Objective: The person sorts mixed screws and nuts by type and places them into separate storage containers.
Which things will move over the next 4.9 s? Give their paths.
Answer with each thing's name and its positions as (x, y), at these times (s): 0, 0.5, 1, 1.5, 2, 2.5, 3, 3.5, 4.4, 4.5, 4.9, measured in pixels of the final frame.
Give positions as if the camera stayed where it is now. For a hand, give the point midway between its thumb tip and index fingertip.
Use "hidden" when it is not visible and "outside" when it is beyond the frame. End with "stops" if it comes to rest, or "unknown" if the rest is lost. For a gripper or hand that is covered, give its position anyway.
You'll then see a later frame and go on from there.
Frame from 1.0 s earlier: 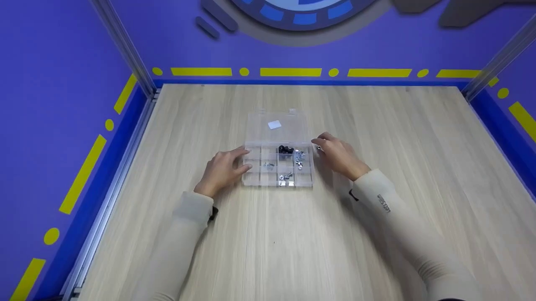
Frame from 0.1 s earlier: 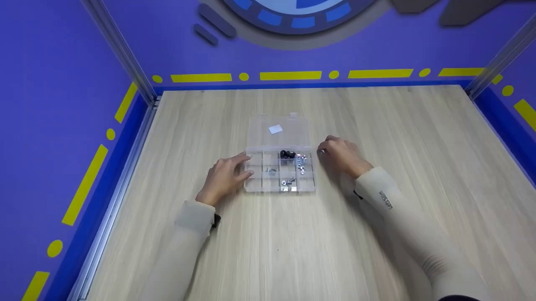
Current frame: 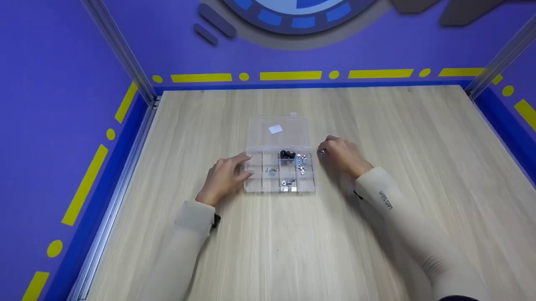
small silver nut: (323, 151) (324, 151) (322, 152) (318, 147) (309, 148) hidden hidden hidden hidden hidden hidden
right hand: (324, 155) (325, 154) (328, 154) (321, 149) (312, 151) (311, 159) (312, 167) (311, 173) stops

